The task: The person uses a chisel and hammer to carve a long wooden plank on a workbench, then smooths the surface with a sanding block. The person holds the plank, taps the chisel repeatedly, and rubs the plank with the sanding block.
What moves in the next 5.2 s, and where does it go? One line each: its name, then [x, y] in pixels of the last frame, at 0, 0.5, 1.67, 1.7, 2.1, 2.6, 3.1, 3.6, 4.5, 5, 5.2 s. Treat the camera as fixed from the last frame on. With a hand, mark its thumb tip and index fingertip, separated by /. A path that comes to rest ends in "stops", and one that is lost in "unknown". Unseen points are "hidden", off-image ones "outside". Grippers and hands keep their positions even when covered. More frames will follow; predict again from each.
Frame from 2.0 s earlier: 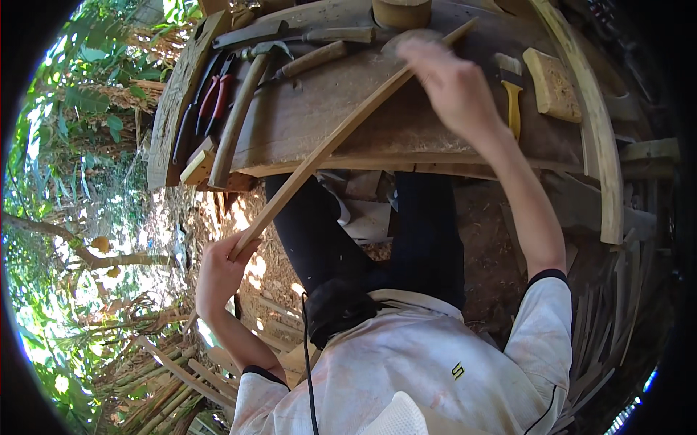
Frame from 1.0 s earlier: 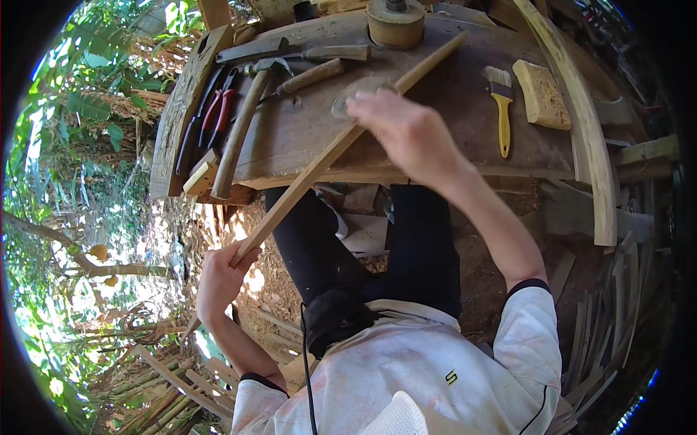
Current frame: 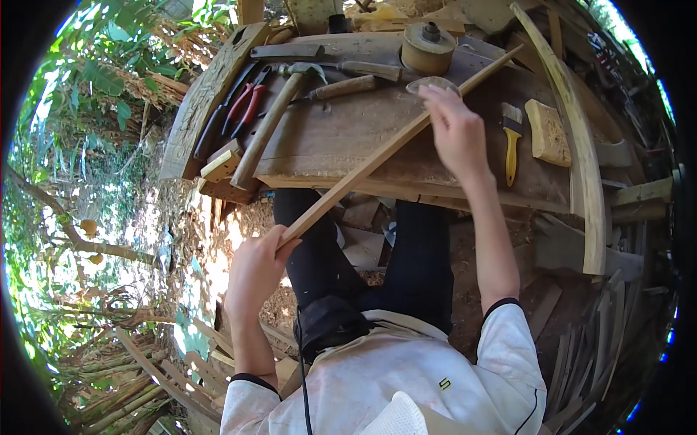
long wooden plank: [348, 183] [375, 163] [372, 150] [372, 150] [395, 160] [393, 170] [363, 195] [331, 194] [321, 193] [318, 202] [314, 214]
round sanding disc: [432, 88] [333, 180] [296, 217] [309, 199] [355, 185] [323, 249] [390, 160] [416, 120] [367, 138] [381, 137] [338, 178]
left hand: [298, 242]/[287, 241] [295, 249]/[282, 252] [284, 280]/[272, 282] [283, 279]/[271, 284] [303, 295]/[302, 292] [292, 280]/[299, 282] [267, 285]/[274, 294] [207, 306]/[211, 316] [222, 301]/[205, 295] [299, 246]/[285, 205] [305, 249]/[291, 206]
right hand: [416, 115]/[409, 101] [355, 185]/[339, 175] [307, 251]/[293, 233] [316, 230]/[303, 210] [348, 221]/[334, 201] [340, 264]/[323, 250] [385, 189]/[375, 175] [400, 148]/[391, 136] [364, 161]/[359, 148] [375, 153]/[365, 143] [352, 192]/[340, 178]

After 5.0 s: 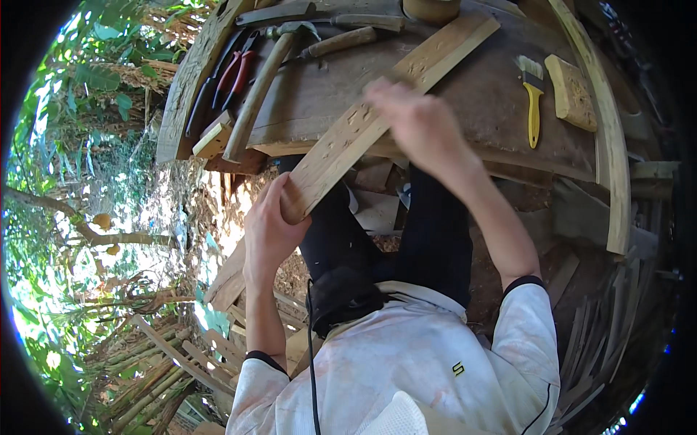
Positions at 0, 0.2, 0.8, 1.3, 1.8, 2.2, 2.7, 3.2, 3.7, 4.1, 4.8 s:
long wooden plank: [325, 166] [320, 179] [326, 180] [321, 184] [314, 202] [317, 201] [317, 203] [324, 195] [344, 170] [334, 177] [330, 177]
round sanding disc: [390, 91] [343, 139] [360, 115] [429, 76] [349, 160] [378, 120] [433, 79] [432, 72] [367, 129] [358, 137] [349, 135]
left hand: [306, 214]/[288, 172] [312, 218]/[295, 172] [316, 222]/[300, 168] [303, 235]/[290, 179] [291, 255]/[277, 200] [278, 276]/[262, 227] [268, 282]/[251, 235] [309, 250]/[291, 193] [344, 201]/[324, 146] [333, 208]/[305, 167] [329, 215]/[296, 172]
right hand: [385, 109]/[372, 99] [360, 154]/[346, 139] [358, 142]/[346, 126] [421, 103]/[410, 92] [360, 177]/[346, 161] [399, 128]/[384, 116] [429, 98]/[422, 87] [427, 99]/[418, 87] [387, 143]/[373, 130] [373, 150]/[360, 140] [365, 142]/[352, 132]

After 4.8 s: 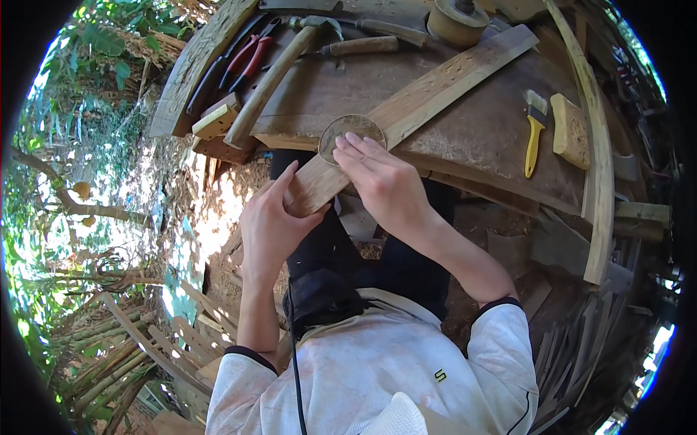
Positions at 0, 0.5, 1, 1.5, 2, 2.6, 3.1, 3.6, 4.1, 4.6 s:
long wooden plank: [325, 178] [332, 167] [342, 168] [341, 162] [339, 140] [318, 139] [296, 143] [298, 147] [385, 133] [398, 136]
round sanding disc: [352, 139] [379, 116] [387, 110] [374, 129] [435, 89] [465, 69] [408, 93] [455, 64] [279, 214] [355, 153]
left hand: [319, 216]/[291, 170] [298, 232]/[267, 196] [303, 235]/[274, 210] [265, 263]/[237, 234] [228, 279]/[202, 249] [192, 296]/[172, 274] [161, 293]/[155, 280] [164, 294]/[158, 281] [233, 276]/[231, 268] [214, 252]/[234, 265]
right hand: [367, 149]/[355, 137] [378, 141]/[370, 124] [367, 151]/[360, 133] [392, 140]/[380, 132] [425, 104]/[424, 107] [452, 91]/[450, 91] [421, 97]/[418, 99] [427, 93]/[428, 92] [297, 231]/[287, 216] [368, 176]/[356, 164]

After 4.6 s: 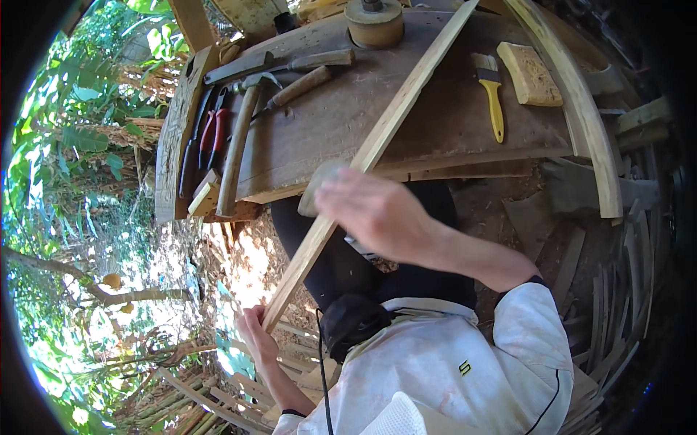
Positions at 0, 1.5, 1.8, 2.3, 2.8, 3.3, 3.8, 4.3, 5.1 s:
long wooden plank: [372, 150] [331, 197] [333, 182] [320, 188] [296, 183] [357, 174] [352, 185] [350, 181] [347, 163]
round sanding disc: [325, 188] [343, 154] [344, 136] [439, 35] [397, 62] [277, 278] [368, 132] [442, 38] [513, 47]
left hand: [242, 307]/[265, 313] [228, 307]/[268, 326] [216, 314]/[253, 331] [202, 337]/[231, 350] [208, 342]/[232, 352] [241, 296]/[279, 311] [231, 306]/[266, 328] [220, 316]/[242, 329] [234, 329]/[236, 328]
right hand: [343, 204]/[329, 198] [362, 166]/[346, 159] [367, 138]/[353, 132] [444, 42]/[441, 33] [405, 91]/[394, 77] [297, 297]/[281, 293] [367, 160]/[352, 152] [444, 54]/[437, 44] [492, 82]/[501, 73]

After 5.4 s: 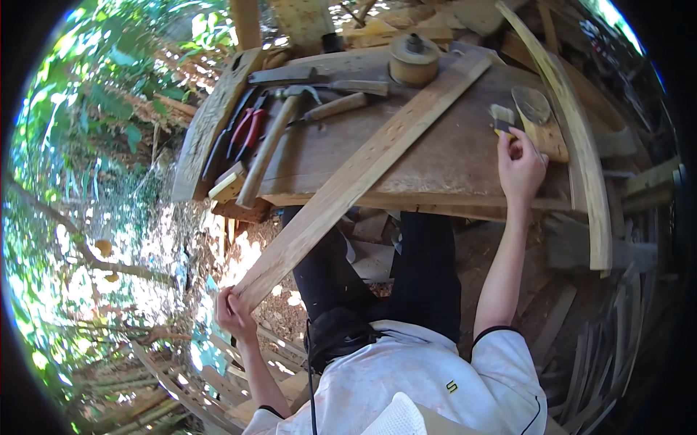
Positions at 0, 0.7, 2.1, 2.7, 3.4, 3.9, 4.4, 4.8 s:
long wooden plank: [354, 179] [376, 155] stops
claw hammer: [270, 139] [270, 139] [487, 176] [462, 174] [472, 172] stops
chisel with light wooden handle: [321, 112] [321, 112] [321, 112] [321, 112] [321, 112] [349, 129] [302, 117] [302, 117]
chisel with dark wooden handle: [346, 86] [346, 86] [346, 86] [346, 86] [346, 86] [346, 86] [330, 91] [351, 119]
left hand: [230, 294]/[230, 287] [224, 204]/[214, 196] [388, 244]/[385, 196] [355, 178]/[335, 144] [348, 135]/[337, 108] [352, 133]/[345, 117] [386, 100]/[373, 92] [365, 117]/[351, 111]
right hand: [502, 136]/[510, 133] [509, 133]/[510, 134] [496, 155]/[487, 144] [461, 158]/[460, 150] [464, 157]/[461, 150] [465, 156]/[462, 148] [463, 160]/[460, 151] [462, 161]/[459, 150]

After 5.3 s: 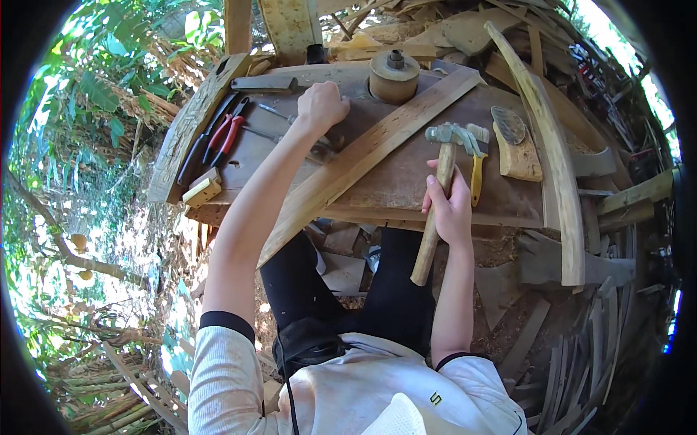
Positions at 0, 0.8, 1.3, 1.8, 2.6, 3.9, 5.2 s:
left hand: [350, 100]/[330, 102] [357, 109]/[347, 104] [301, 180]/[295, 176] [343, 295]/[342, 287] [333, 332]/[331, 324] [293, 272]/[290, 267] [292, 225]/[294, 230]

